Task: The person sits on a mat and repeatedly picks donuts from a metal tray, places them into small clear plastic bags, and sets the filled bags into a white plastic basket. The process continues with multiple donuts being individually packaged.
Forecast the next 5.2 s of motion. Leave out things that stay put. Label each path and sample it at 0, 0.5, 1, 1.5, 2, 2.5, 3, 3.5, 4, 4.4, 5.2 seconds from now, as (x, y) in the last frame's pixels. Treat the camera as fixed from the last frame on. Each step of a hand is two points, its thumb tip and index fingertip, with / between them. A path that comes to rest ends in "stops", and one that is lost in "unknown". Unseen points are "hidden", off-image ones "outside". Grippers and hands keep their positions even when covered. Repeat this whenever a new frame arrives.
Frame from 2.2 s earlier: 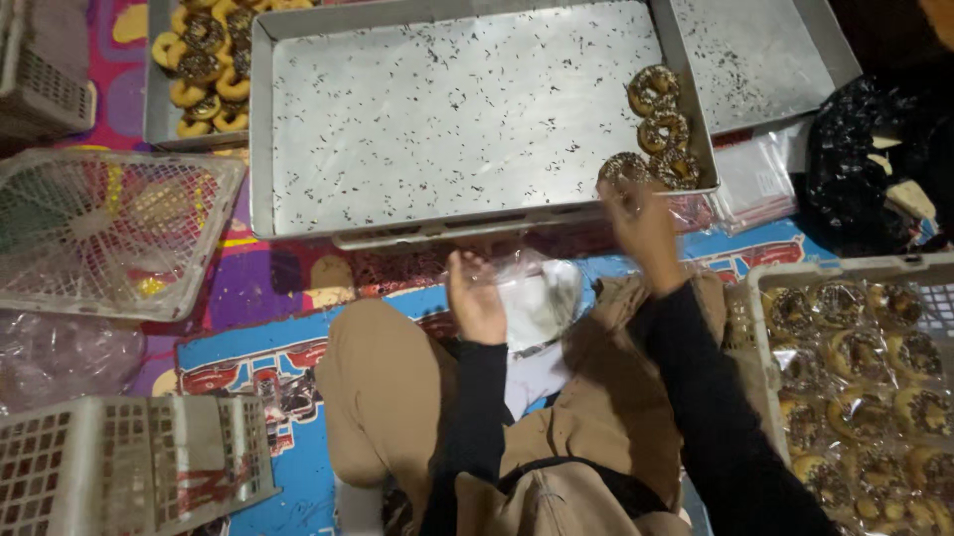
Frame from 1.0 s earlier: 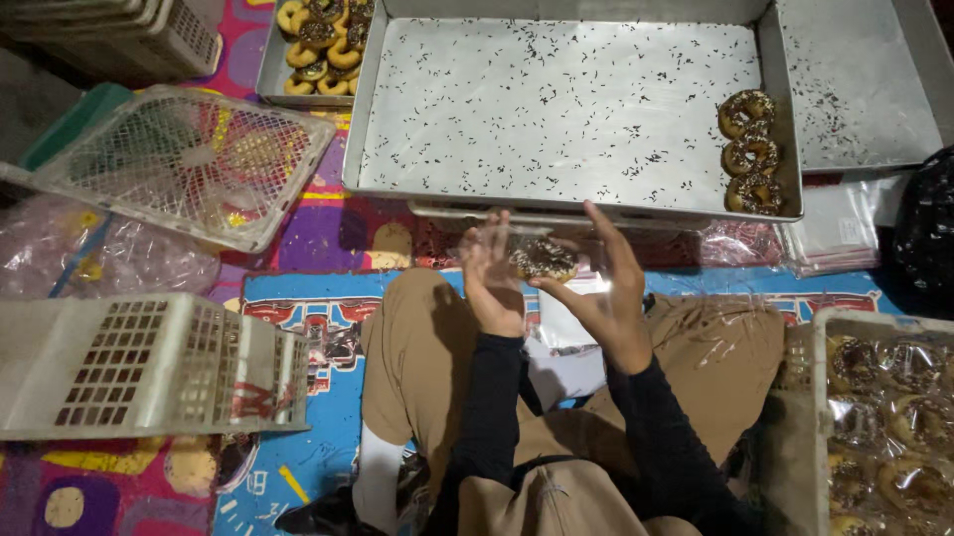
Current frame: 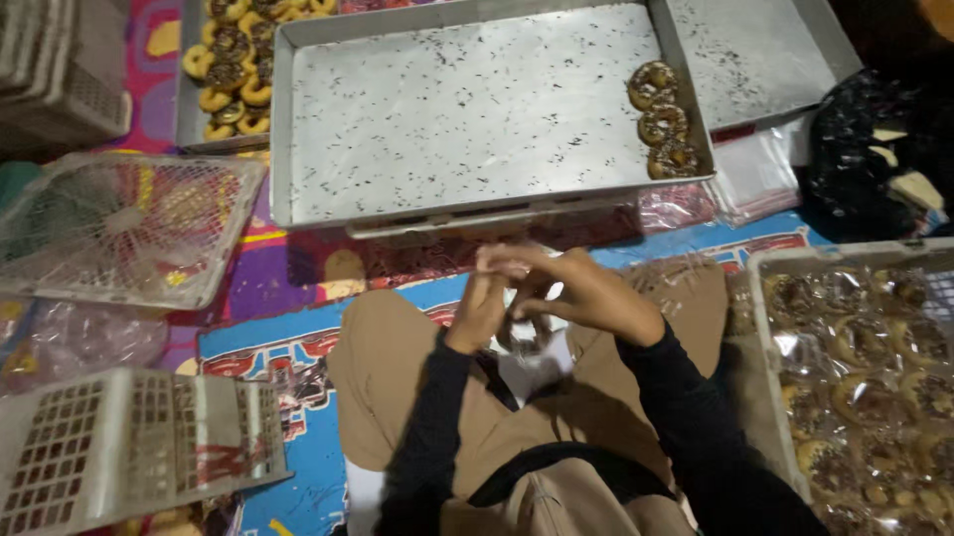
chocolate sprinkle donut: (523, 319) (555, 273) (479, 267) (442, 303) (460, 298) (461, 288) stops
chocolate sprinkle donut: (672, 161) (672, 161) (672, 161) (672, 161) (672, 161) (672, 161) (672, 161) (672, 161) (682, 159) (620, 162) (503, 249)
small clear plastic bag: (522, 305) (558, 265) (486, 267) (441, 293) (460, 296) (461, 286) stops
small clear plastic bag: hidden hidden hidden hidden hidden (533, 276) (571, 291) (586, 283) (460, 283) (481, 261) (501, 242)
left hand: (508, 278)/(517, 278) (543, 302)/(543, 287) (468, 287)/(468, 271) (414, 271)/(405, 281) (444, 295)/(433, 299) (523, 286)/(505, 273) (586, 312)/(600, 300) (590, 310)/(595, 291) (431, 278)/(443, 273) (435, 258)/(454, 250) (478, 246)/(467, 209)
right hand: (524, 308)/(501, 244) (562, 286)/(559, 275) (566, 266)/(575, 223) (464, 274)/(467, 281) (534, 305)/(529, 282) (539, 296)/(541, 293) (585, 323)/(574, 299) (586, 309)/(593, 265) (664, 178)/(723, 146) (624, 189)/(668, 135) (514, 280)/(557, 204)

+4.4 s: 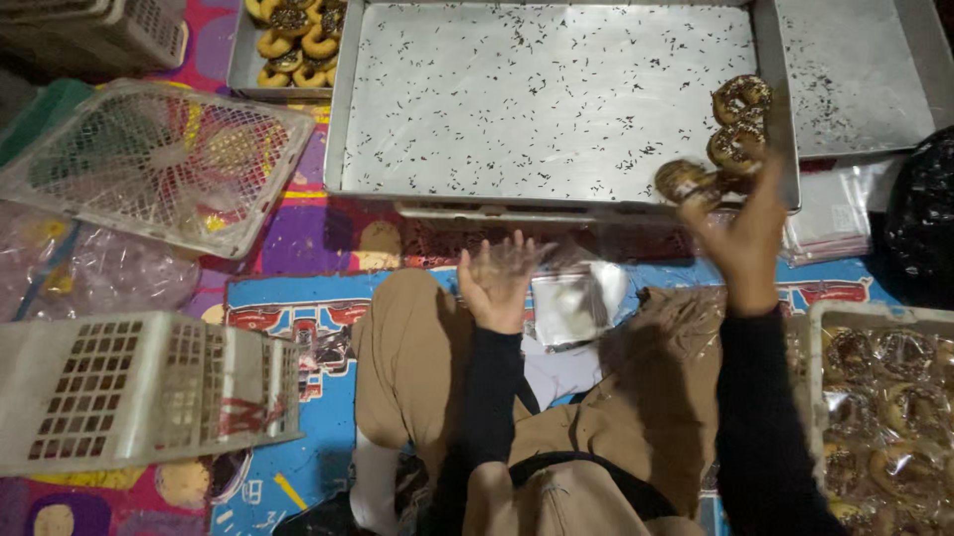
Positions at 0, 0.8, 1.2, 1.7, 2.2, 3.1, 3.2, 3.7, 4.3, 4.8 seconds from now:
chocolate sprinkle donut: (686, 182) (553, 268) (585, 299) (618, 304) (523, 319) (478, 308) (479, 285) stops
chocolate sprinkle donut: (736, 149) (736, 149) (736, 149) (736, 149) (736, 149) (736, 149) (736, 149) (736, 149) (736, 149) (588, 249)
small clear plastic bag: (510, 264) (558, 266) (588, 308) (625, 315) (531, 321) (476, 305) (478, 282) stops
small clear plastic bag: hidden hidden hidden hidden hidden hidden hidden (582, 294) (514, 263) (489, 252)
left hand: (461, 255)/(482, 248) (521, 258)/(510, 214) (514, 284)/(504, 256) (597, 329)/(590, 317) (506, 294)/(500, 284) (457, 299)/(445, 301) (461, 277)/(454, 267) (570, 295)/(577, 282) (480, 246)/(491, 248) (449, 252)/(465, 248)
right hand: (681, 209)/(742, 158) (558, 302)/(623, 230) (578, 324)/(583, 267) (624, 318)/(622, 298) (647, 262)/(648, 221) (545, 308)/(550, 292) (549, 294)/(547, 276) (582, 318)/(573, 308) (655, 181)/(695, 167) (592, 269)/(652, 186)

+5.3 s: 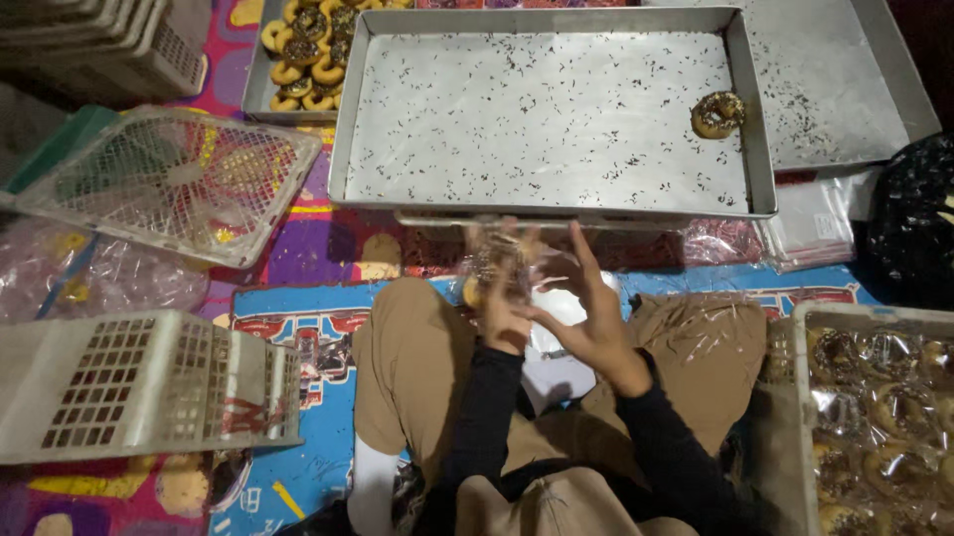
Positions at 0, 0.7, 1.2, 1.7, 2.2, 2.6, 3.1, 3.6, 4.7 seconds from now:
chocolate sprinkle donut: (504, 261) (585, 282) (531, 302) (467, 310) (474, 307) (479, 290) stops
chocolate sprinkle donut: (718, 115) (718, 115) (718, 115) (718, 115) (718, 115) (718, 115) (718, 115) (734, 96) (598, 302)
small clear plastic bag: (501, 253) (590, 278) (534, 301) (466, 299) (473, 302) (479, 286) stops
small clear plastic bag: hidden hidden hidden hidden hidden (556, 286) (608, 300) (502, 247) (568, 278)
left hand: (510, 263)/(496, 236) (586, 323)/(576, 312) (515, 322)/(520, 312) (432, 293)/(428, 296) (459, 303)/(445, 306) (475, 287)/(464, 269) (620, 326)/(634, 311) (476, 234)/(482, 230) (511, 258)/(526, 241)
right hand: (534, 294)/(573, 220) (605, 311)/(599, 291) (611, 282)/(616, 254) (495, 289)/(500, 299) (555, 321)/(557, 297) (552, 306)/(548, 290) (614, 319)/(608, 283) (681, 130)/(718, 112) (586, 320)/(667, 252)

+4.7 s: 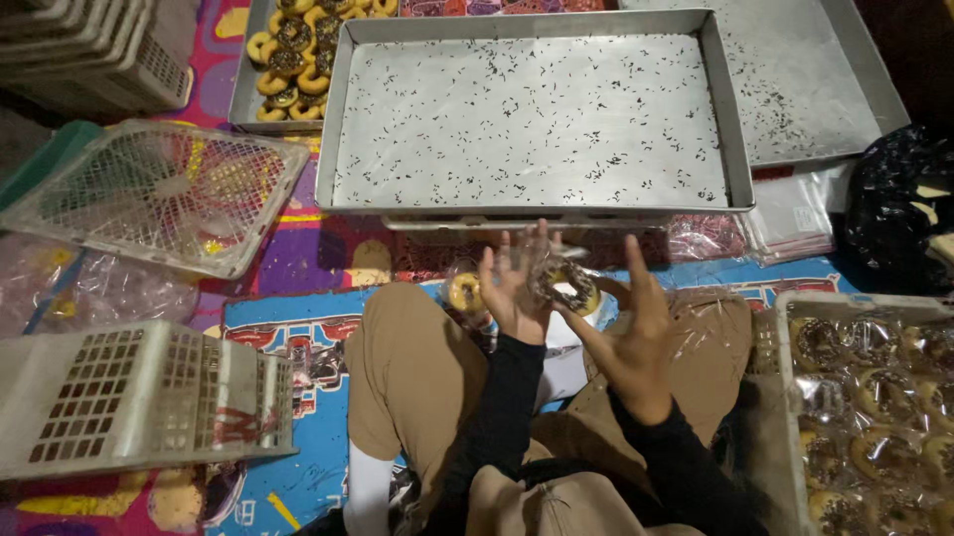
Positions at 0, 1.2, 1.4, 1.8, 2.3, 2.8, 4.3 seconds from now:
chocolate sprinkle donut: (569, 287) (585, 348) (491, 296) (473, 362) (447, 376) (416, 328) (679, 375)
small clear plastic bag: (546, 268) (570, 336) (488, 294) (475, 349) (449, 365) (418, 327) (634, 375)
left hand: (491, 250)/(506, 234) (544, 319)/(541, 298) (509, 329)/(515, 311) (452, 319)/(446, 313) (406, 340)/(409, 345) (385, 332)/(382, 335) (609, 310)/(653, 355)
right hand: (562, 308)/(636, 237) (566, 332)/(562, 316) (569, 321)/(558, 308) (531, 341)/(516, 292) (463, 321)/(467, 339) (450, 310)/(447, 312) (648, 376)/(670, 345)

